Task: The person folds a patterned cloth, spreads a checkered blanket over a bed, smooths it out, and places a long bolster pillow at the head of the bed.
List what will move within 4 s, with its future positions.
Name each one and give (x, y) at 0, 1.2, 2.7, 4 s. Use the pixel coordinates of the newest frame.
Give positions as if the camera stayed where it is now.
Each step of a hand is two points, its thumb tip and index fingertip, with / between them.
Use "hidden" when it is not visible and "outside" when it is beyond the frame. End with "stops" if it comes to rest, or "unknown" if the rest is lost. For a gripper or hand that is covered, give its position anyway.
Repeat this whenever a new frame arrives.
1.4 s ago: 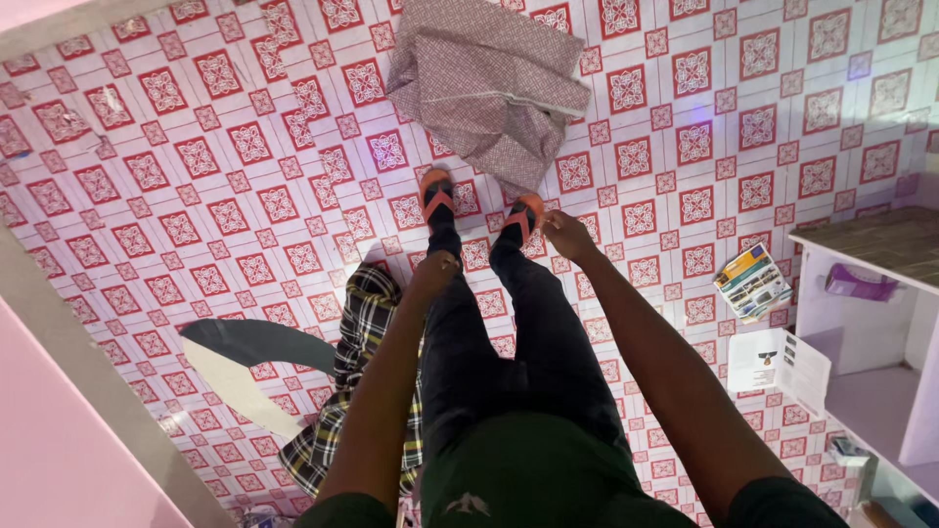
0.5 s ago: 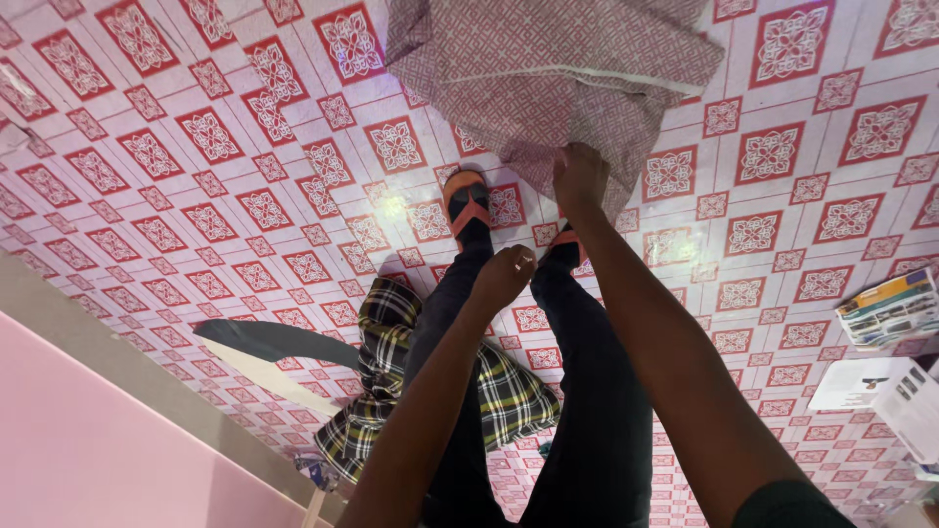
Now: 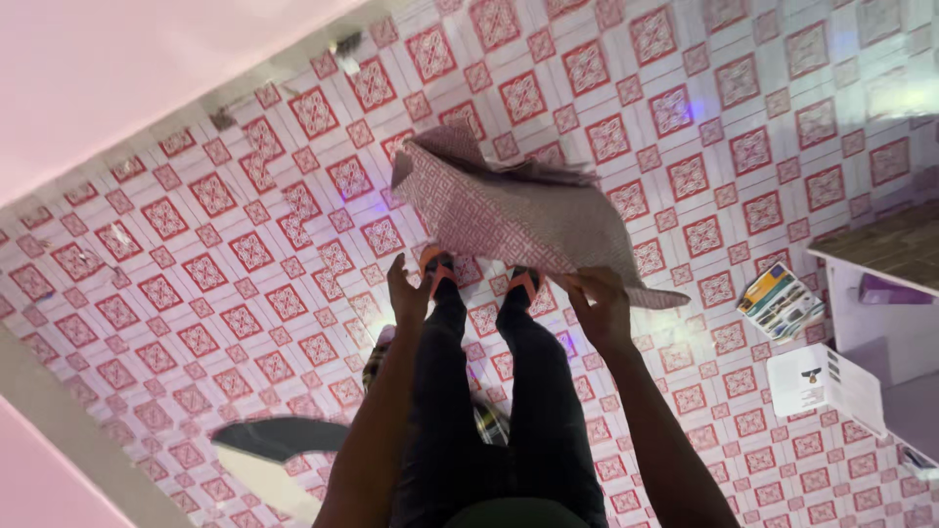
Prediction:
pink and white patterned cloth: (521, 213) outside outside outside
left hand: (429, 275)/(400, 255) (543, 384)/(554, 366) outside outside
right hand: (569, 284)/(570, 276) outside outside outside

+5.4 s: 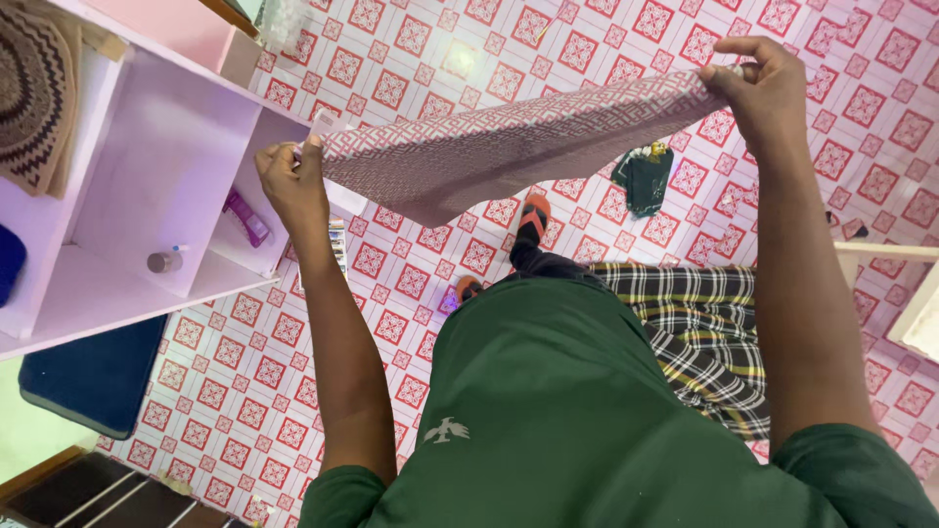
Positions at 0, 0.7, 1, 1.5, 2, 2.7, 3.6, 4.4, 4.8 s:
pink and white patterned cloth: (499, 151) (543, 9) outside outside outside outside outside outside outside
left hand: (312, 139)/(305, 166) outside outside outside outside outside outside outside outside
right hand: (708, 74)/(717, 49) (676, 15)/outside outside outside outside outside outside outside outside

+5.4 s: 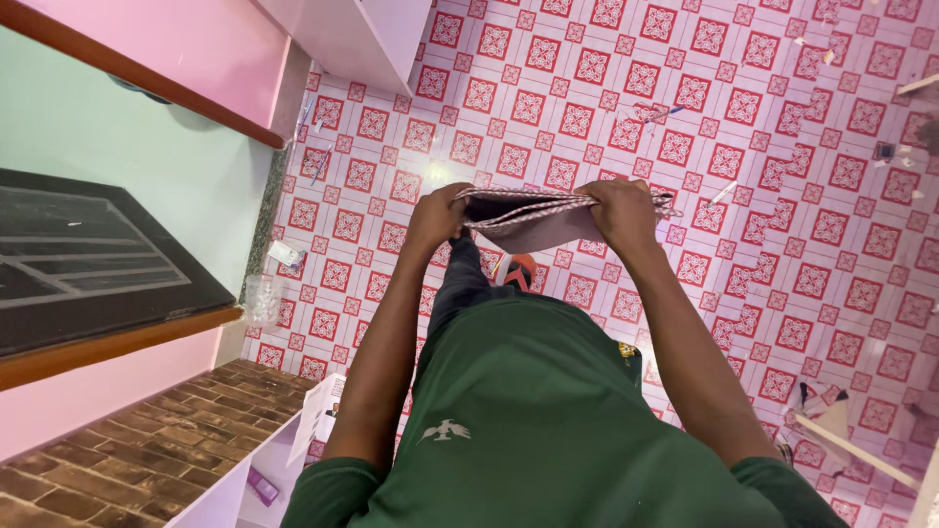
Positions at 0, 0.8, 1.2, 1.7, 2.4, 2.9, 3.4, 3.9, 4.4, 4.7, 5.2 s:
pink and white patterned cloth: (543, 216) (550, 197) (566, 216) (607, 192) (596, 157) (516, 141) (553, 115) (503, 126) (544, 154) (523, 151) (501, 116)
left hand: (463, 202)/(471, 196) (551, 191)/(541, 178) (545, 223)/(542, 176) (439, 201)/(440, 190) (532, 199)/(528, 180) (545, 165)/(532, 165) (491, 96)/(510, 76) (369, 31)/(402, 7) (408, 121)/(413, 124) (409, 116)/(404, 104) (419, 125)/(399, 80)
right hand: (592, 203)/(579, 192) (584, 221)/(582, 176) (611, 200)/(604, 183) (729, 158)/(734, 156) (650, 91)/(664, 74) (581, 198)/(593, 194) (611, 132)/(563, 128) (574, 120)/(521, 122) (666, 101)/(625, 100) (617, 133)/(611, 128) (572, 118)/(625, 51)

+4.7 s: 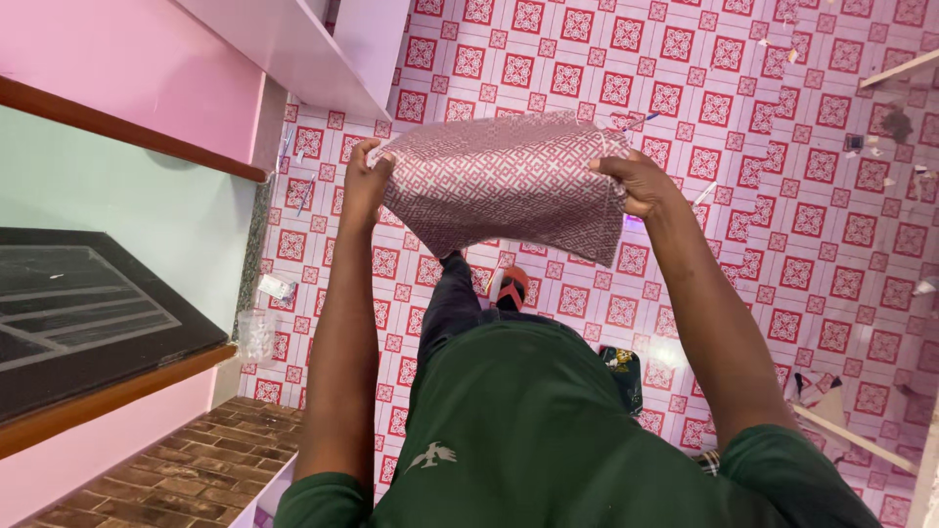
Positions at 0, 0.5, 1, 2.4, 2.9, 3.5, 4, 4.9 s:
pink and white patterned cloth: (506, 183) (482, 153) (437, 113) outside outside outside outside outside
left hand: (390, 157)/(384, 145) (401, 167)/(378, 123) (349, 114)/(345, 94) outside outside outside outside (402, 107)/(411, 103)
right hand: (596, 162)/(590, 155) (551, 150)/(597, 82) (520, 108)/(524, 84) outside outside outside outside (475, 158)/(472, 167)

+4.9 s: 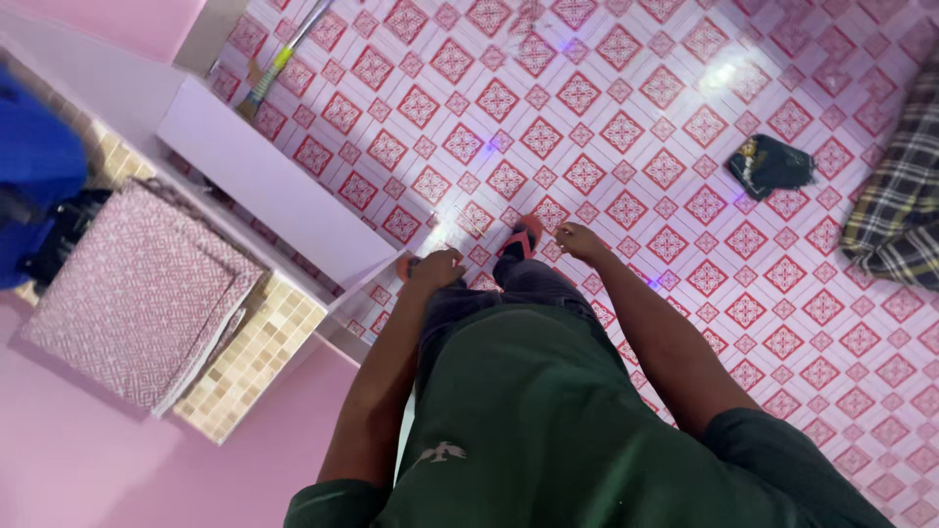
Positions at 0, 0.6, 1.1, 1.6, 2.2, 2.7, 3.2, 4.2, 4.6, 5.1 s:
black, white and yellow checkered blanket: (902, 198) (902, 198) (902, 198) (902, 198) (902, 198) (902, 198) (902, 198) outside outside outside
left hand: (465, 268)/(458, 255) (596, 195)/(589, 191) (682, 137)/(664, 136) (778, 133)/(763, 131) outside/(931, 161) outside outside outside outside outside
right hand: (548, 229)/(547, 232) (639, 271)/(628, 275) (736, 240)/(723, 241) (791, 235)/(776, 232) (933, 280)/(906, 278) outside outside outside outside outside

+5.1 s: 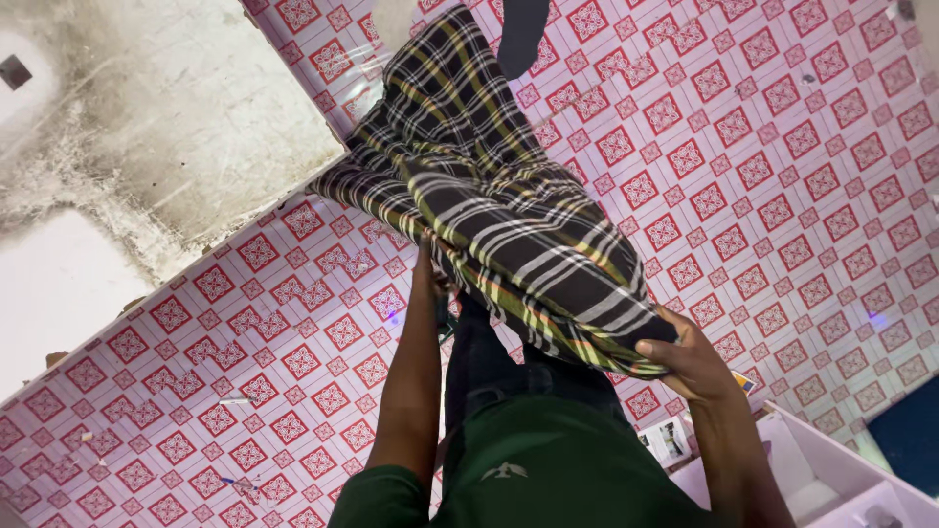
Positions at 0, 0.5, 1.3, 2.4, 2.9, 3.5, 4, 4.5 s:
black, white and yellow checkered blanket: (491, 213) (601, 267) (501, 238) (449, 277) (329, 205) (221, 140) (238, 110) (198, 114)
left hand: (423, 234)/(433, 249) (447, 247)/(457, 243) (482, 300)/(458, 273) outside unknown
right hand: (647, 345)/(633, 309) (875, 462)/(864, 390) (642, 264)/(648, 251) (623, 407)/(596, 335) unknown

